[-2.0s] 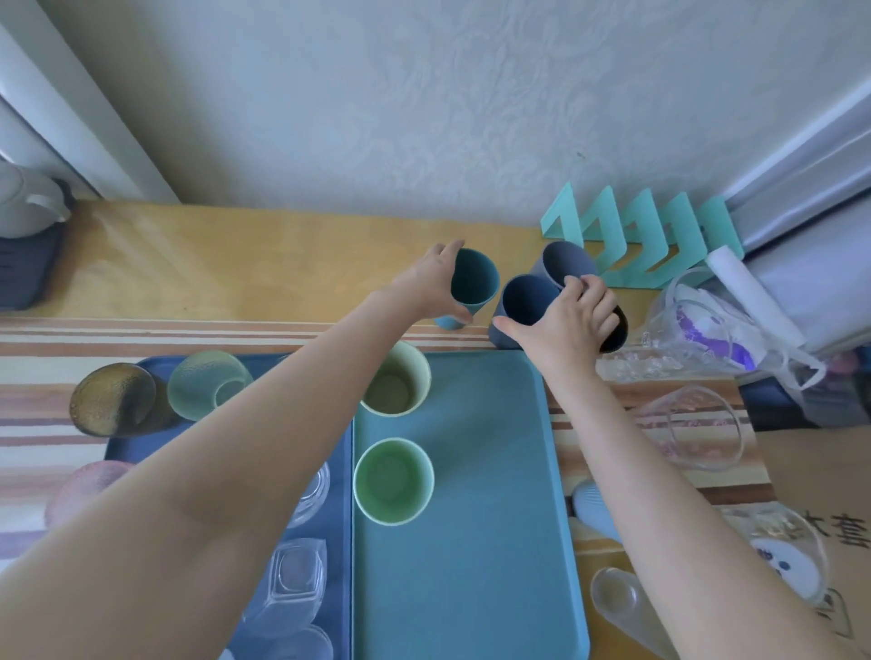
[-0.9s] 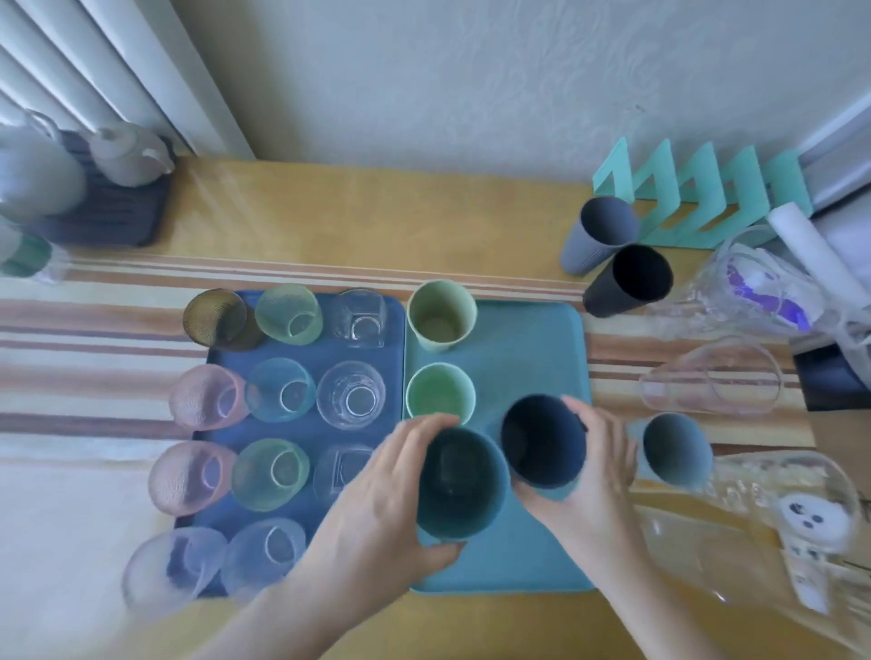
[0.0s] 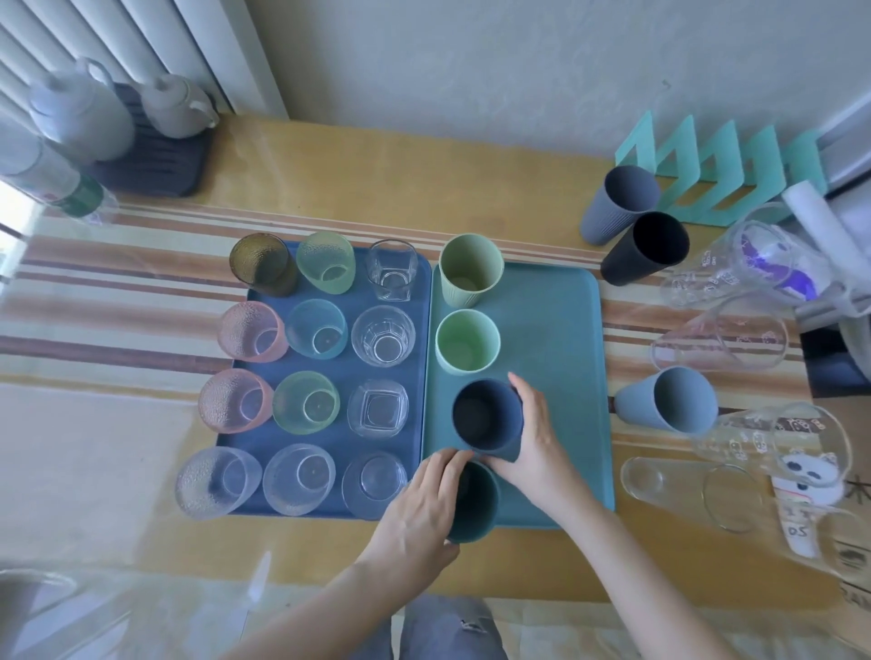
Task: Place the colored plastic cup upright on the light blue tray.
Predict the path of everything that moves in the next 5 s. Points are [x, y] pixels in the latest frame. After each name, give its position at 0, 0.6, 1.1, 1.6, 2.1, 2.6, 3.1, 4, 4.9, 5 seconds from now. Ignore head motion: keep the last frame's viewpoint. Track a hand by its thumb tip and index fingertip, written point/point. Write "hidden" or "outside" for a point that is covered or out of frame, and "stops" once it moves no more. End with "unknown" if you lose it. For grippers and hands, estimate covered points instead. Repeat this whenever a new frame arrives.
navy plastic cup: [487, 415] [461, 411] stops
gray ribbed plastic cup: [621, 203] [621, 203] [621, 203] [621, 203] [621, 203] [621, 203] [627, 202] [552, 258] [536, 266] [536, 266]
black plastic cup: [648, 246] [648, 246] [648, 246] [648, 246] [648, 246] [648, 246] [644, 241] [554, 344] [535, 345] [536, 343]
left hand: [445, 553]/[466, 456] [469, 537]/[458, 450] [460, 477]/[436, 412] [435, 398]/[435, 378] [434, 387]/[428, 362] [575, 200]/[581, 139] [627, 225]/[638, 154] [539, 287]/[580, 229] [508, 291]/[541, 215] [497, 284]/[526, 209]
right hand: [472, 453]/[506, 377] [454, 445]/[473, 393] [497, 526]/[500, 451] [439, 519]/[467, 458] [508, 508]/[506, 442] [628, 255]/[695, 206] [627, 253]/[680, 226] [531, 371]/[572, 308] [507, 371]/[556, 320] [506, 372]/[550, 324]

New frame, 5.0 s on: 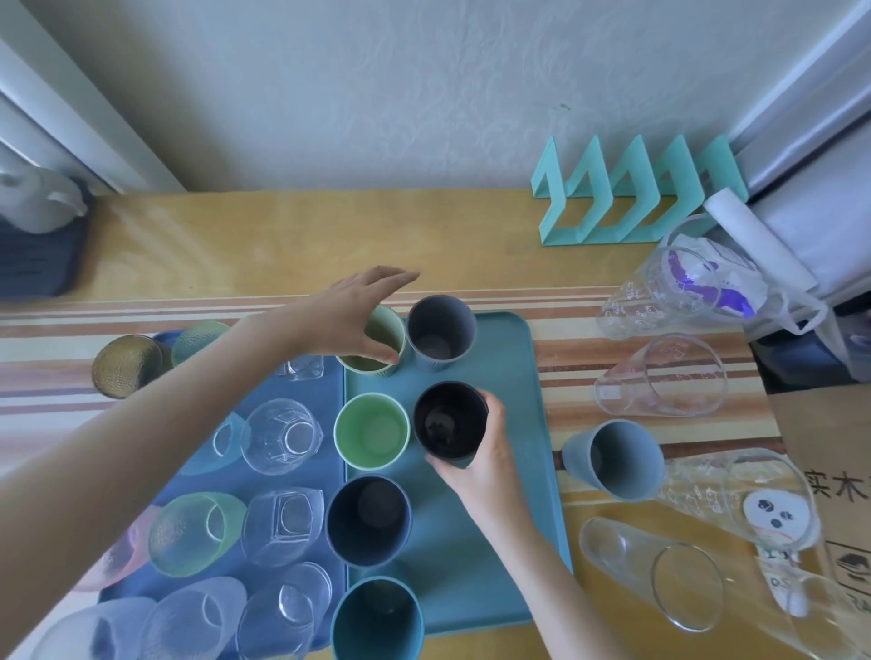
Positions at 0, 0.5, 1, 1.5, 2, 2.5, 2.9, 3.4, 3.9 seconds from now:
left hand: [399, 357]/[421, 268] [366, 377]/[394, 299] [366, 375]/[390, 299] [366, 371]/[389, 294] [366, 376]/[378, 283] [342, 419]/[335, 386] [342, 416]/[336, 408] stops
right hand: [424, 454]/[466, 392] [427, 456]/[464, 395] [425, 353]/[464, 273] [419, 351]/[429, 286] [506, 404]/[499, 329] [425, 461]/[463, 398] [433, 470]/[465, 408] [433, 470]/[467, 412] [442, 476]/[481, 407]

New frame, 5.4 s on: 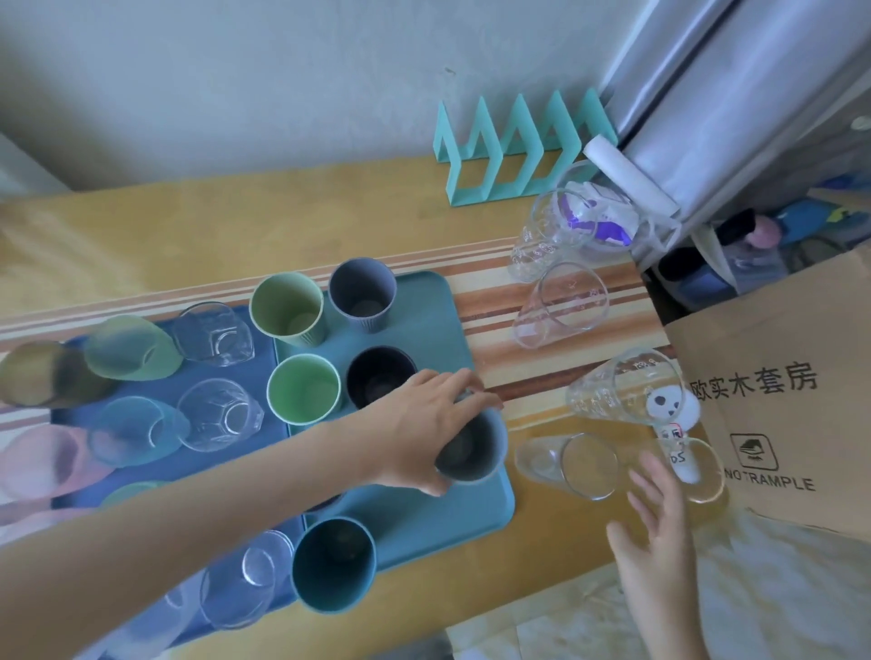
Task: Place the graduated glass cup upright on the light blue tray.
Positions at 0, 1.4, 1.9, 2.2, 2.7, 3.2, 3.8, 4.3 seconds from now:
navy plastic cup: [324, 502] [324, 502] [324, 502] [324, 502] [324, 502] [324, 502] [324, 502] [305, 471]
black plastic cup: [380, 374] [380, 374] [380, 374] [380, 374] [380, 374] [381, 379] [386, 361] [390, 360]
light blue plastic cup: [470, 441] [418, 479] [416, 476] [416, 476] [410, 472] stops
tall clear glass: [572, 464] hidden hidden hidden [428, 550] stops
bright green plastic cup: [303, 389] [303, 389] [303, 389] [303, 389] [303, 389] [306, 388] [300, 381] [275, 389]
left hand: [448, 473]/[501, 395] [369, 491]/[432, 449] [389, 483]/[452, 433] [387, 491]/[457, 435] [246, 402]/[259, 367] [287, 374]/[269, 359] [278, 368]/[280, 369] [296, 432]/[286, 411]

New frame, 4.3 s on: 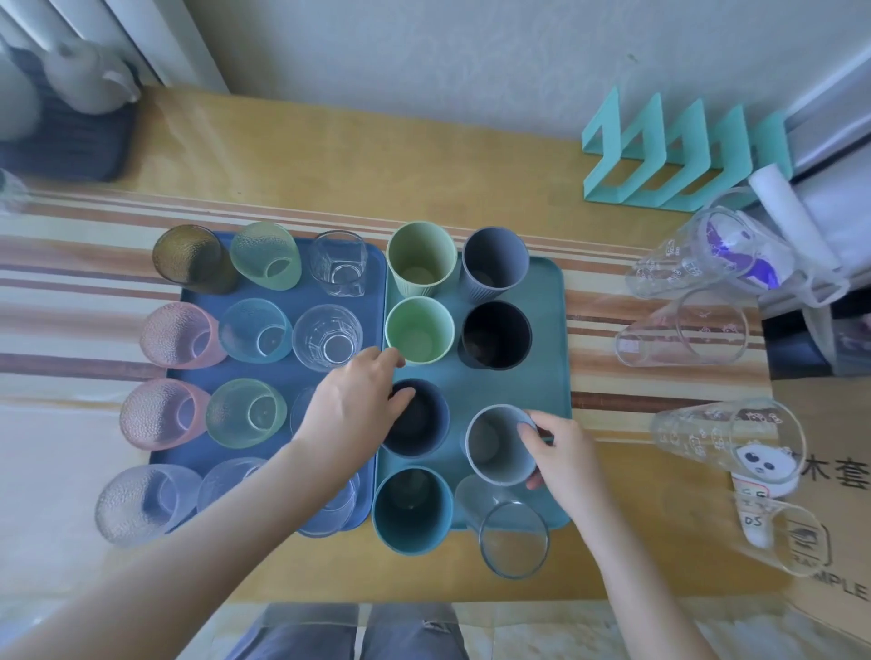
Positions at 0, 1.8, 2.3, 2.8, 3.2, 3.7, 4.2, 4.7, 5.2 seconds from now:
light blue plastic cup: [501, 444] [498, 418] stops
graduated glass with white markings: [687, 256] [687, 256] [687, 256] [687, 256] [687, 256] [687, 256] [715, 245] [710, 243] [591, 233]
pink-tinted glass: [683, 331] [683, 331] [683, 331] [683, 331] [683, 331] [683, 331] [679, 328] [688, 324] [601, 336]
left hand: [410, 377]/[401, 354] [405, 565]/[406, 512] [435, 572]/[408, 479] [435, 565]/[406, 481] [436, 581]/[395, 477] [575, 294]/[595, 236] [681, 285]/[730, 197] [691, 272]/[727, 187] [582, 274]/[615, 184]
right hand: [525, 424]/[512, 416] [475, 537]/[500, 480] unknown

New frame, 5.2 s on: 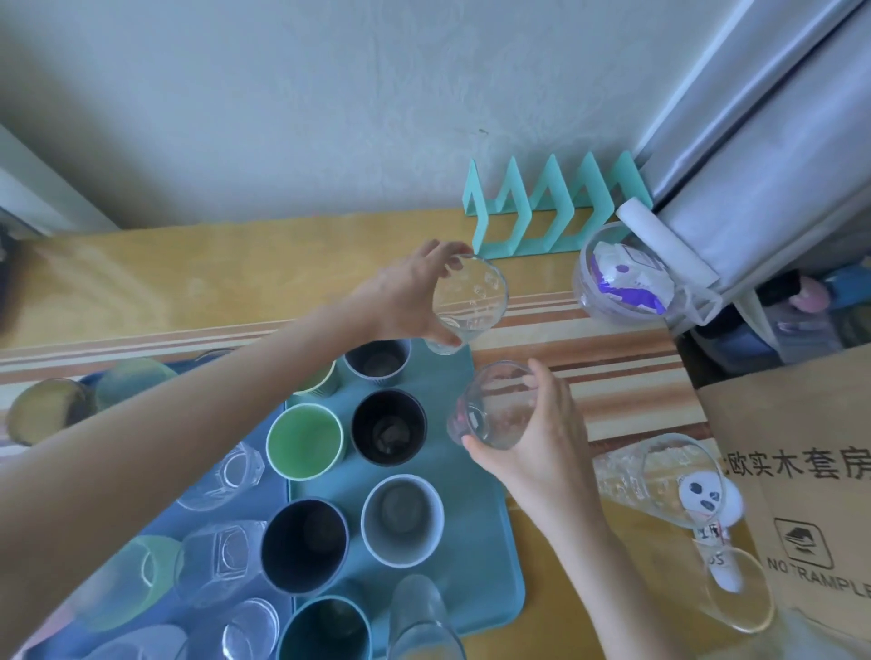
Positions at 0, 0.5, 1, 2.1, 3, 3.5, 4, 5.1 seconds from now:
graduated glass with white markings: [464, 302] [455, 334] [453, 329] [456, 325] [459, 331] stops
pink-tinted glass: [493, 406] [470, 411] [458, 409] [475, 410] stops
wide graduated glass: [663, 479] [663, 479] [663, 479] [663, 479] [663, 479] [663, 479] [672, 480] [527, 532]
yellow-tinted glass: [708, 574] [708, 574] [708, 574] [708, 574] [708, 574] [708, 574] [706, 576] outside
left hand: [456, 347]/[468, 255] [447, 375]/[464, 288] [447, 371]/[455, 283] [451, 368]/[459, 280] [460, 363]/[470, 281] [513, 323]/[529, 265] [647, 509]/[707, 412] [484, 558]/[577, 492]
right hand: [463, 440]/[527, 358] [441, 443]/[497, 361] [433, 442]/[486, 358] [444, 444]/[502, 381] [447, 451]/[495, 385] [574, 516]/[633, 450] [659, 582]/[756, 560] outside/[591, 617]

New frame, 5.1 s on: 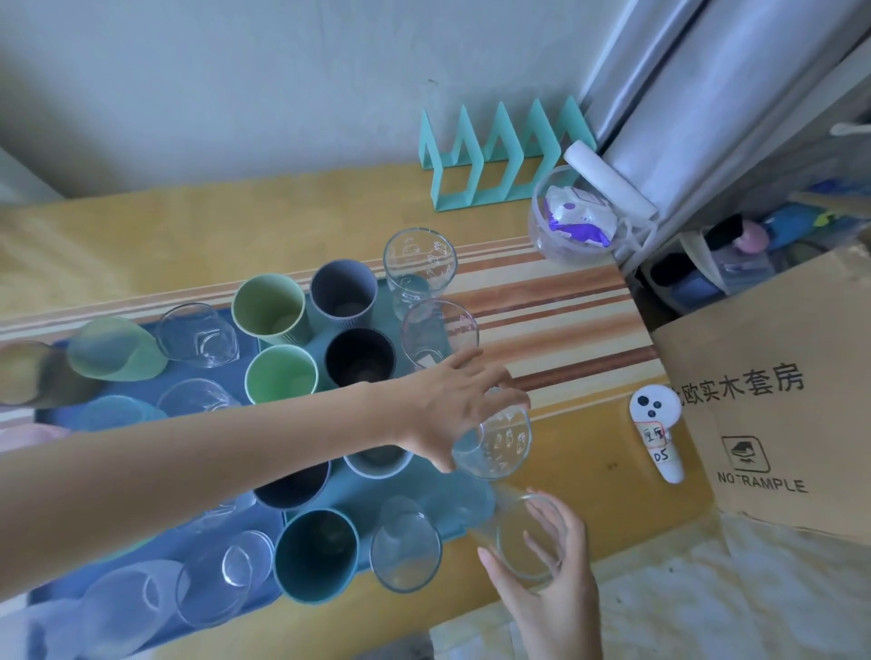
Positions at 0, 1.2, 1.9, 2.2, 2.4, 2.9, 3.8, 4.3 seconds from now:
light blue plastic cup: [377, 460] [377, 460] [377, 460] [387, 438] [387, 440] [388, 445] [379, 448] [379, 448]
wide graduated glass: [490, 435] [463, 441] [452, 446] [452, 439] [454, 429] [455, 419] stops
yellow-tinted glass: [517, 532] [482, 518] [481, 529] [481, 529] [481, 529] [481, 529] [490, 513] [493, 513]
left hand: [453, 461]/[531, 396] [433, 467]/[506, 398] [362, 498]/[374, 411] [375, 505]/[377, 412] [374, 494]/[369, 403] [383, 496]/[375, 410] [422, 588]/[414, 508] [433, 574]/[416, 504]
right hand: [481, 554]/[543, 488] [446, 546]/[492, 483] [478, 512]/[536, 405] [426, 478]/[467, 385] [432, 466]/[472, 385] [425, 457]/[480, 372] [466, 546]/[482, 478] [467, 549]/[486, 478]

